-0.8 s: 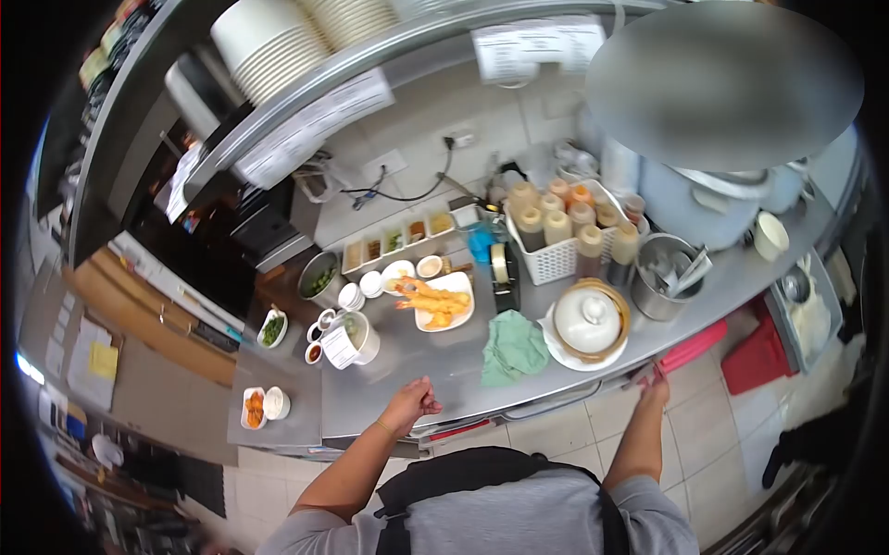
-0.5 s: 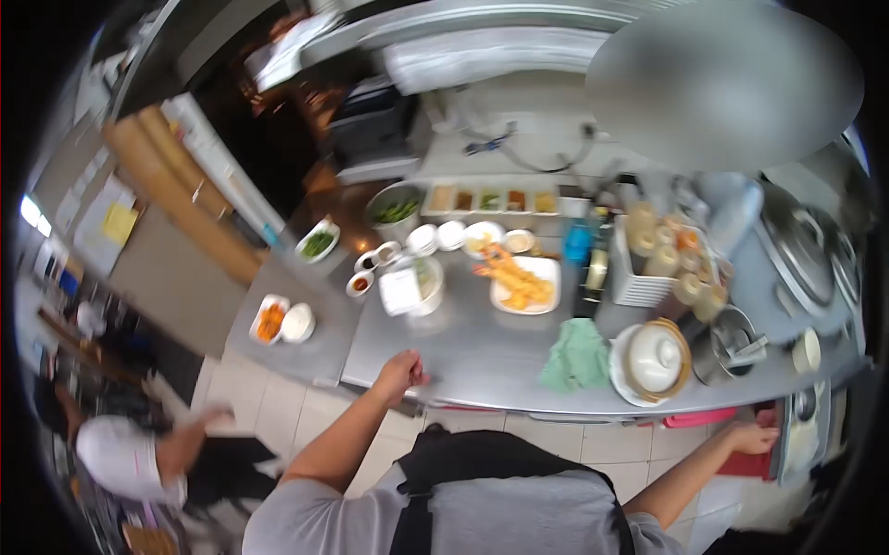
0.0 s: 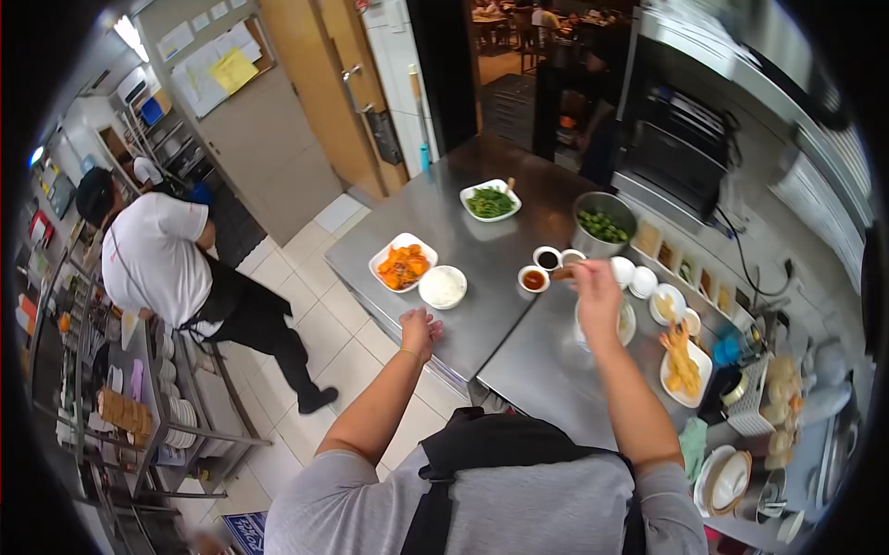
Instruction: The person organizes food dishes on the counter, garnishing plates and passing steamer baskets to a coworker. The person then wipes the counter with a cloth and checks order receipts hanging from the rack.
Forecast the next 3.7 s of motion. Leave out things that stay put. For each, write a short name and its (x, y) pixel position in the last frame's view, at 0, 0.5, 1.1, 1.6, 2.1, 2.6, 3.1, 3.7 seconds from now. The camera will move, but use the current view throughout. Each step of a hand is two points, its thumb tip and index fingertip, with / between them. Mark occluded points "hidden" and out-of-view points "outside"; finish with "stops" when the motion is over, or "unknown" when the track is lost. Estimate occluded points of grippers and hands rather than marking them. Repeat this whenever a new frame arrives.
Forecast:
small brown wooden spoon: (564, 273) (430, 246) (436, 234) stops
white paper order receipt: hidden hidden hidden (846, 246) (846, 246) (787, 351) outside (765, 39)
left hand: (423, 308)/(416, 309) (396, 290)/(390, 284) (401, 268)/(409, 269) (506, 265)/(482, 240) (823, 341)/(815, 311) (783, 355)/(784, 307) (686, 1)/outside (852, 310)/(850, 295)
right hand: (580, 267)/(578, 268) (430, 233)/(437, 235) (460, 261)/(474, 271) (686, 426)/(693, 429) (661, 456)/(666, 456) stops

